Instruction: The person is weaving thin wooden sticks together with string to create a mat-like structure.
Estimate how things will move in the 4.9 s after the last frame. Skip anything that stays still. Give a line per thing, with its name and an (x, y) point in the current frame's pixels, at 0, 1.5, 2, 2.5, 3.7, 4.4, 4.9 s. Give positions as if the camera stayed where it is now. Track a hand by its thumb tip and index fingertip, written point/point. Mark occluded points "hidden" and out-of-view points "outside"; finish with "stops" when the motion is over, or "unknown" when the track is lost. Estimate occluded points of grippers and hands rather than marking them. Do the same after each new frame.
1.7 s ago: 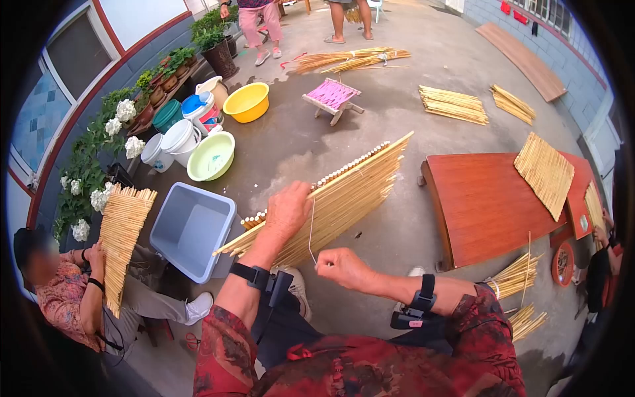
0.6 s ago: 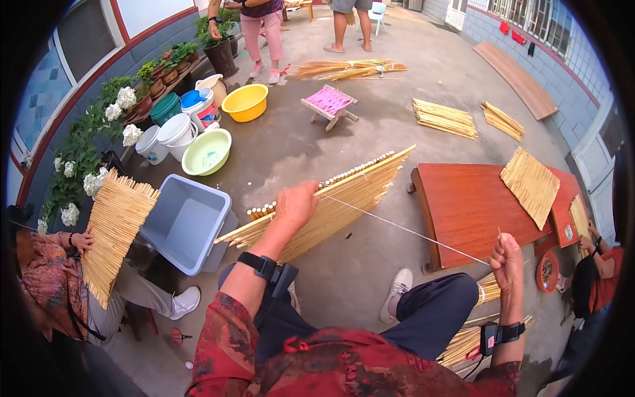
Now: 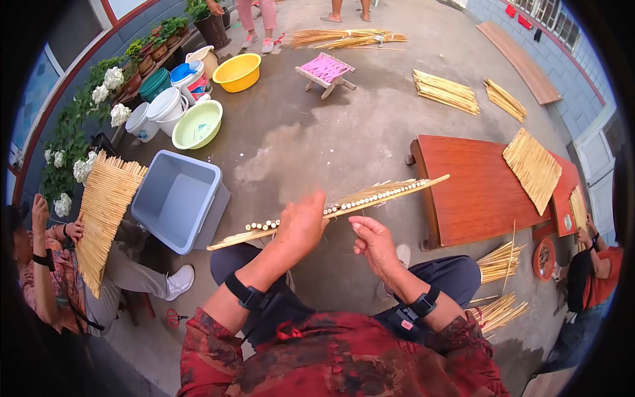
woven stick mat: (335, 209) (335, 220) (337, 221) (342, 221) (339, 221) (336, 217) (333, 219)
white string with needle: (361, 216) (340, 264) (359, 280) (378, 293) (347, 261) (371, 274) (346, 267)
left hand: (322, 222)/(318, 195) (319, 230)/(317, 235) (326, 234)/(325, 234) (320, 224)/(327, 219) (327, 232)/(324, 229) (332, 249)/(336, 233) (327, 239)/(334, 222)
right hand: (354, 223)/(348, 219) (357, 293)/(357, 296) (395, 313)/(397, 323) (422, 346)/(425, 352) (354, 275)/(353, 270) (399, 302)/(398, 302) (365, 276)/(358, 290)

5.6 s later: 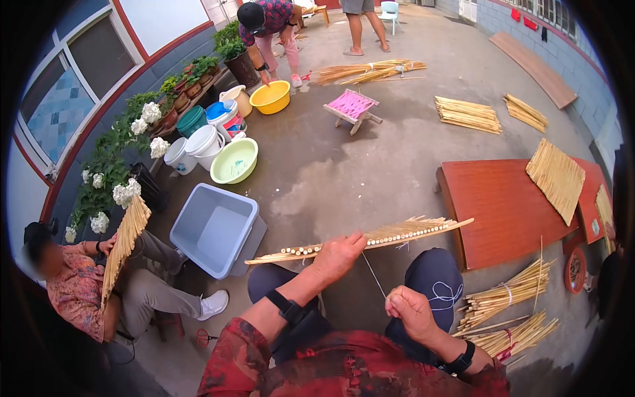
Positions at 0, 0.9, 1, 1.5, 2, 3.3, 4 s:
woven stick mat: (365, 240) (362, 240) (361, 238) (365, 232) (365, 235) (369, 233) (373, 226)
white string with needle: (377, 280) (386, 296) (387, 295) (389, 292) (387, 287) (382, 264) (363, 225)
left hand: (357, 247)/(358, 241) (349, 272)/(353, 255) (353, 269)/(356, 254) (362, 268)/(368, 253) (360, 263)/(367, 253) (345, 223)/(344, 209) (347, 229)/(349, 212)
right hand: (391, 295)/(385, 307) (409, 319)/(404, 330) (410, 318)/(405, 329) (413, 310)/(405, 323) (408, 313)/(403, 324) (372, 236)/(364, 234) (365, 229)/(361, 229)

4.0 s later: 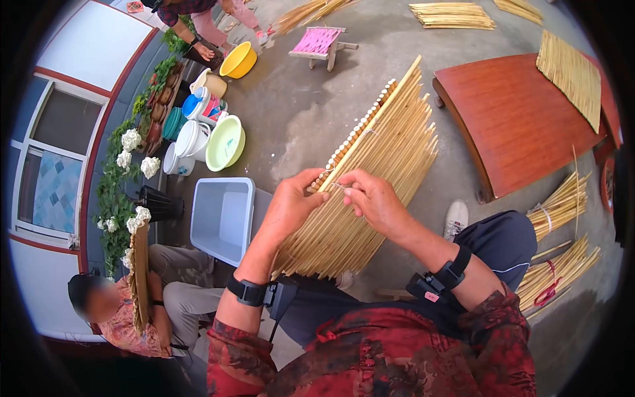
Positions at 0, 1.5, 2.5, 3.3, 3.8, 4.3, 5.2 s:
white string with needle: (344, 188) (362, 202) (399, 250) (361, 196) (352, 193) (345, 192) (343, 192)
left hand: (327, 197)/(326, 174) (342, 204)/(342, 180) (337, 197)/(337, 177) (335, 198)/(335, 176) (333, 197)/(333, 177) stops
right hand: (346, 193)/(343, 193) (368, 204)/(370, 202) (367, 205)/(369, 198) (365, 201)/(365, 194) (361, 200)/(354, 188) (358, 204)/(347, 188) (355, 203)/(344, 189)

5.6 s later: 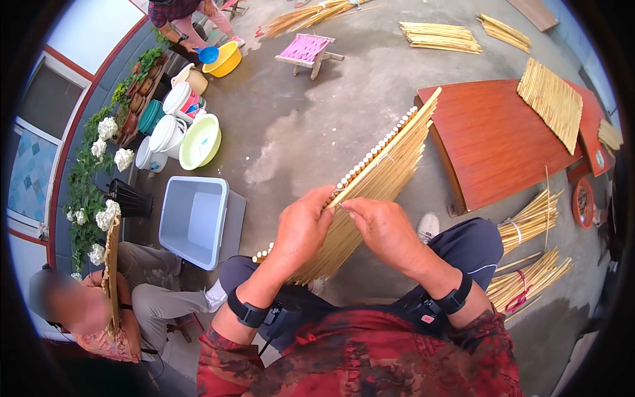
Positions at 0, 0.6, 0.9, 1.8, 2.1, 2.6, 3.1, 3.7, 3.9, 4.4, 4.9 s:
woven stick mat: (355, 197) (370, 219) (369, 218) (370, 212) (369, 212) (364, 212) (364, 239) (366, 241) (367, 242) (368, 245) (370, 238)
white string with needle: (343, 206) (376, 248) (376, 246) (384, 253) (381, 250) (380, 250) (396, 287) (401, 288) (401, 288) (404, 296) (395, 283)
left hand: (333, 212)/(332, 189) (358, 241)/(361, 217) (354, 247)/(356, 217) (348, 257)/(363, 228) (348, 259)/(365, 229) (346, 251)/(361, 223) (355, 292)/(362, 269) (353, 299)/(360, 281) (352, 300)/(361, 279) (356, 305)/(365, 282) (357, 288)/(362, 264)
right hand: (353, 217)/(347, 206) (383, 255)/(377, 251) (387, 249)/(383, 243) (391, 262)/(386, 253) (388, 258)/(385, 249) (378, 241)/(377, 235) (402, 274)/(395, 276) (408, 279)/(402, 278) (408, 285)/(401, 281) (410, 288)/(402, 289) (397, 274)/(393, 272)

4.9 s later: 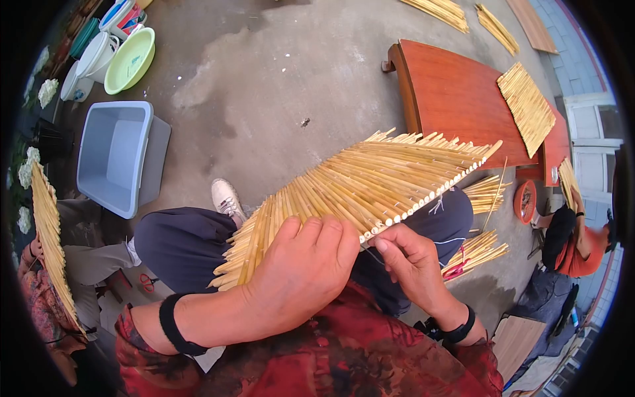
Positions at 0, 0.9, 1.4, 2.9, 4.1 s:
woven stick mat: (349, 198) (359, 170) (362, 178) (364, 190) (367, 181)
white string with needle: (373, 255) (361, 218) (365, 229) (370, 248) (369, 238)
left hand: (329, 262)/(339, 233) (334, 192)/(343, 178) (346, 197)/(350, 189) (354, 211)/(357, 204) (351, 214)/(358, 203)
right hand: (376, 246)/(370, 241) (354, 187)/(354, 199) (373, 206)/(371, 218) (377, 228)/(378, 239) (386, 239)/(378, 248)

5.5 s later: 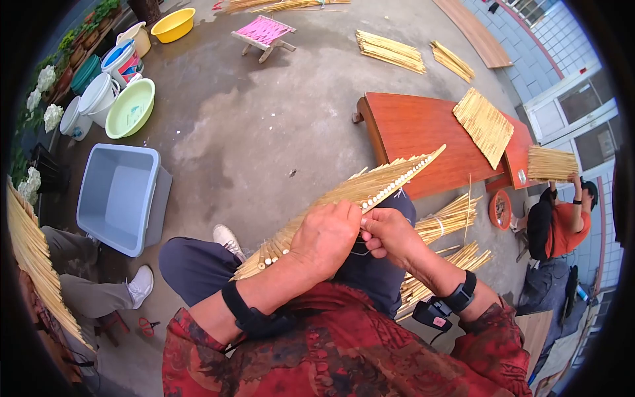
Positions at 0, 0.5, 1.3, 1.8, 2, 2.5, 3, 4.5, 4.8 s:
woven stick mat: (342, 198) (330, 203) (317, 189) (299, 195) (278, 199) (242, 205) (243, 213) (242, 204) (240, 197)
white string with needle: (360, 246) (366, 246) (362, 240) (365, 244) (336, 246) (275, 222) (272, 147) (317, 123) (283, 151)
left hand: (349, 227)/(351, 221) (353, 226)/(355, 214) (315, 180)/(318, 172) (284, 205)/(290, 197) (265, 217)/(270, 206) (253, 235)/(260, 225) (252, 237)/(257, 226) (244, 210)/(247, 200) (242, 201)/(241, 188)
right hand: (359, 217)/(359, 227) (363, 200)/(356, 221) (379, 221)/(370, 211) (372, 183)/(372, 194) (307, 194)/(310, 203) (266, 216)/(274, 224) (287, 90)/(285, 100) (374, 40)/(378, 42) (271, 137)/(272, 146)

